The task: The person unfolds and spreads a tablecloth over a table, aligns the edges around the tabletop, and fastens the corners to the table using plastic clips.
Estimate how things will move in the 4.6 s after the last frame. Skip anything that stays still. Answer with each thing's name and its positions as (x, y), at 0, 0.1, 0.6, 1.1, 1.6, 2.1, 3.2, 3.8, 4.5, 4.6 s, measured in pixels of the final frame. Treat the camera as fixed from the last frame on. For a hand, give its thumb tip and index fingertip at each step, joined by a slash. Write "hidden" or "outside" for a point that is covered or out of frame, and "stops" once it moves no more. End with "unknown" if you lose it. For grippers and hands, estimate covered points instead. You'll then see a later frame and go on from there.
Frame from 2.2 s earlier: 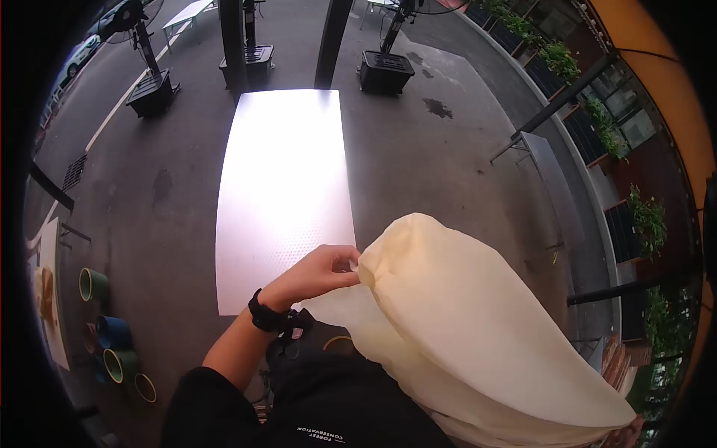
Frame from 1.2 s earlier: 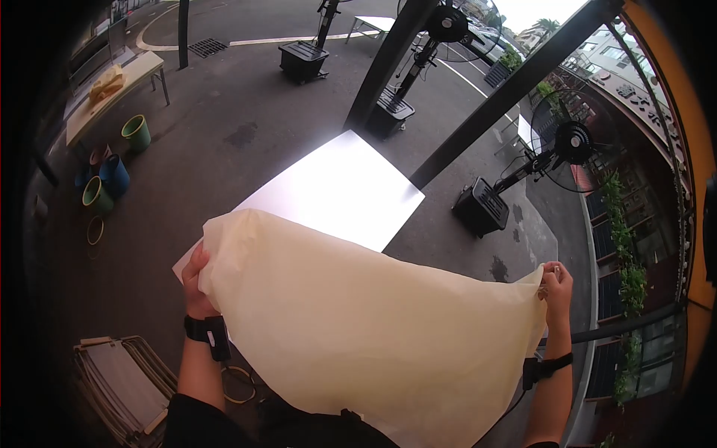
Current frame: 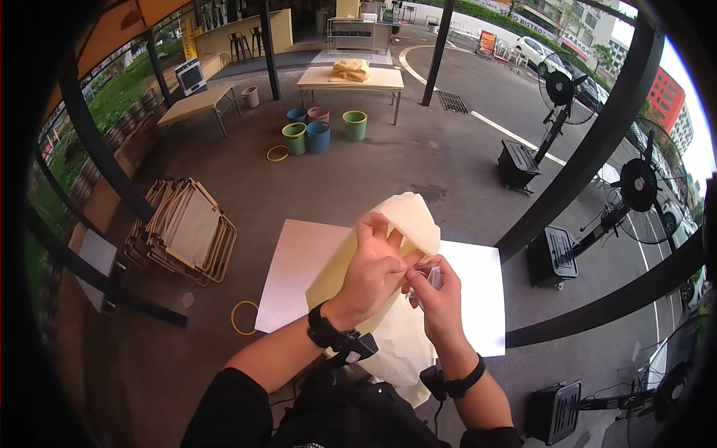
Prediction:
cream tablecloth: (390, 302) (391, 306) (422, 289) (437, 296) (424, 267) (475, 308) (427, 297) (399, 369) (403, 291) (398, 285)
clear plastic clips: (430, 276) (431, 275) (523, 268) (607, 293) hidden hidden hidden hidden hidden hidden
left hand: (402, 264)/(392, 215) (396, 264)/(389, 217) (383, 261)/(370, 245) (331, 270)/(330, 266) (307, 235)/(282, 201) (369, 293)/(363, 273) (297, 259)/(293, 249) (178, 324)/(178, 318) (202, 193)/(202, 190) (226, 201)/(226, 198)
right hand: (411, 270)/(414, 266) (413, 271)/(418, 264) (506, 271)/(504, 253) (605, 269)/(607, 260) (668, 272)/(663, 266) (698, 283)/(691, 242) (642, 307)/(644, 296) (608, 428)/(628, 407) (610, 271)/(610, 267) (599, 253)/(599, 248)

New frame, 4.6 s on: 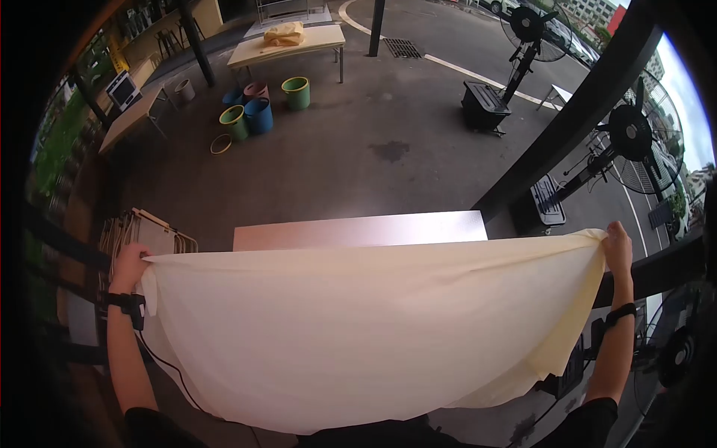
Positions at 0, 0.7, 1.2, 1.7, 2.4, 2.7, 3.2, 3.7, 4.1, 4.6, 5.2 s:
cream tablecloth: (364, 330) (360, 276) (365, 267) (363, 268) (338, 298) (344, 302) (343, 301) (342, 293) (326, 314) (320, 324) (338, 324)
clear plastic clips: hidden hidden hidden (472, 229) (406, 286) stops
left hand: (149, 261)/(148, 257) (231, 240)/(232, 239) (247, 234)/(238, 232) (269, 246)/(256, 238) (279, 380)/(286, 379) (285, 372)/(297, 360) (281, 363)/(294, 355) (279, 362)/(292, 352) (264, 391)/(277, 379) (249, 408)/(256, 405) (266, 364)/(251, 356)
right hand: (609, 239)/(609, 233) (516, 203)/(518, 201) (494, 203)/(495, 198) (458, 223)/(459, 219) (411, 295)/(418, 284) (460, 346)/(463, 353) (449, 337)/(445, 336) (446, 334)/(441, 333) (441, 348)/(430, 347) (424, 376)/(420, 382) (456, 361)/(460, 364)

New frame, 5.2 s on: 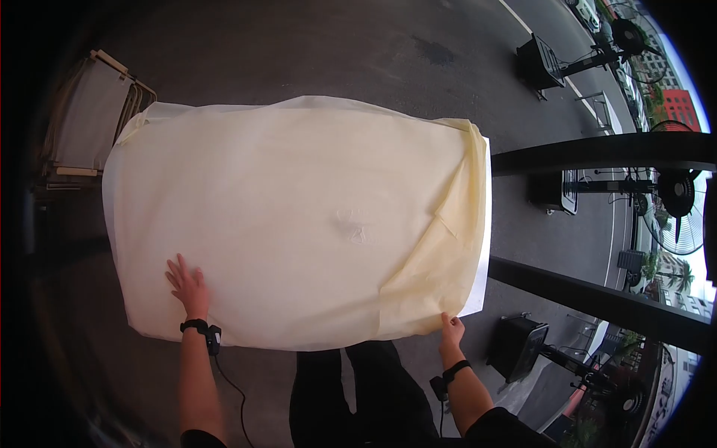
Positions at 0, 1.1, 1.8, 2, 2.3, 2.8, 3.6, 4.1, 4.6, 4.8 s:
cream tablecloth: (303, 224) (342, 220) (418, 213) (421, 209) (414, 214) (353, 226) (329, 227) (300, 228) (278, 228) (276, 226)
left hand: (196, 271)/(177, 255) (467, 218)/(456, 216) (568, 140)/(568, 145) (572, 135)/(573, 140) (567, 124)/(566, 128) (541, 146)/(537, 144) (409, 278)/(409, 251) (222, 267)/(199, 253) (177, 267)/(159, 256) (171, 268)/(153, 258)
right hand: (444, 313)/(445, 318) (442, 310)/(439, 303) (445, 291)/(457, 275) (445, 291)/(456, 279) (482, 282)/(482, 283) (500, 292)/(493, 300) (500, 297)/(506, 291) (437, 283)/(453, 261) (421, 279)/(440, 260) (417, 278)/(435, 260)

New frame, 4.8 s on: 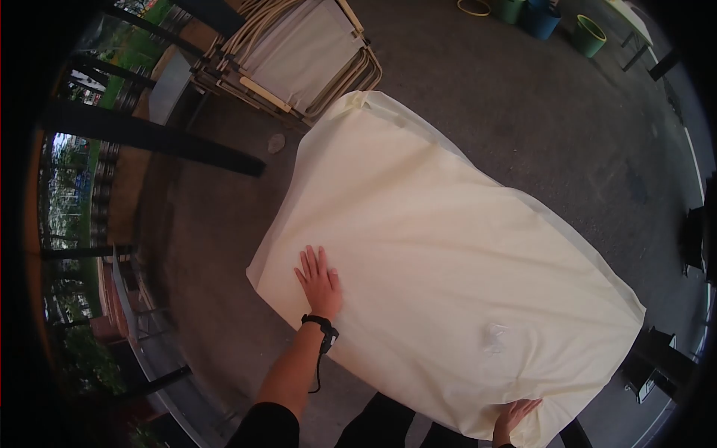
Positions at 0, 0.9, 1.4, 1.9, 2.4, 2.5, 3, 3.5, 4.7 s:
cream tablecloth: (431, 269) (442, 272) (424, 262) (431, 272) (463, 299) (463, 299) (512, 318) (508, 317) (460, 291)
left hand: (333, 270)/(320, 249) (354, 169)/(350, 147) (345, 92)/(343, 90) (369, 141)/(373, 115) (368, 154)/(376, 130) (392, 198)/(402, 172) (512, 418)/(531, 403) (481, 436)/(501, 422) (389, 414)/(391, 395)
right hand: (515, 401)/(537, 395) (526, 409)/(542, 405) (467, 394)/(485, 391) (453, 396)/(478, 389) (453, 419)/(473, 417) (465, 435)/(477, 436) outside outside (539, 434)/(554, 428)

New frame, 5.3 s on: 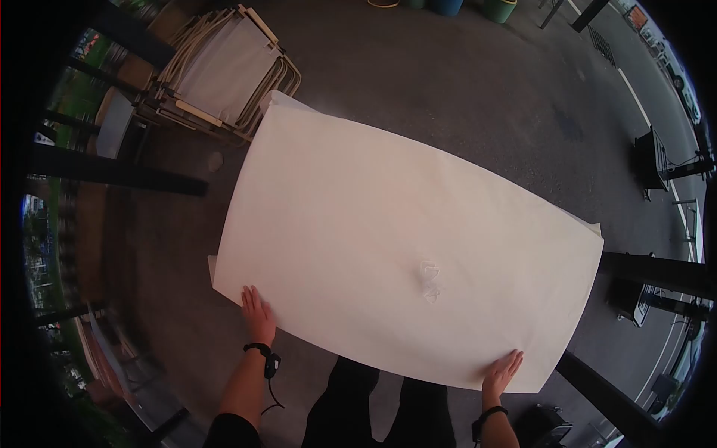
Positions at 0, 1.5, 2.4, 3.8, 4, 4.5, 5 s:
cream tablecloth: (403, 246) (403, 246) (403, 246) (403, 246) (403, 246) (421, 266) (383, 304)
left hand: (260, 304)/(247, 288) (585, 243)/(596, 226) (550, 248)/(562, 223) (393, 412)/(392, 405) (404, 431)/(404, 422) (412, 440)/(414, 432) (395, 439)/(386, 436)
right hand: (502, 360)/(519, 349) (549, 346)/(560, 333) (551, 367)/(560, 361) (562, 353)/(550, 350) (560, 356)/(547, 352) (509, 396)/(498, 392) (453, 435)/(449, 428)

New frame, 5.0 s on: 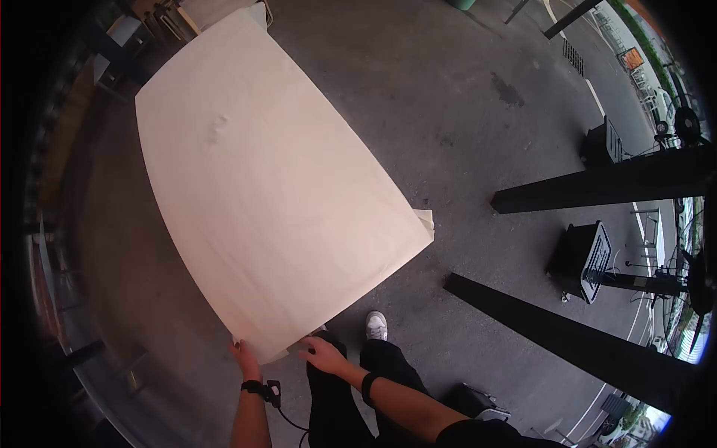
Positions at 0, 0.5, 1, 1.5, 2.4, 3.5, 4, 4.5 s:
cream tablecloth: (269, 190) (265, 179) (265, 179) (265, 179) (276, 167) (257, 172) (258, 170) (266, 180)
clear plastic clips: (215, 132) (215, 132) (215, 132) (214, 134) (314, 267) stops
left hand: (239, 339)/(233, 336) (231, 329)/(218, 324) (205, 153)/(201, 133) (210, 145)/(211, 135) (303, 297)/(300, 280) (264, 354)/(261, 355) (263, 359)/(251, 360) (387, 322)/(390, 316)
right hand: (304, 344)/(304, 336) (446, 239)/(451, 231) (434, 227)/(424, 223) (440, 227)/(429, 225) (434, 217)/(427, 215) (416, 238)/(417, 229) (424, 231)/(425, 226) (420, 237)/(417, 229)

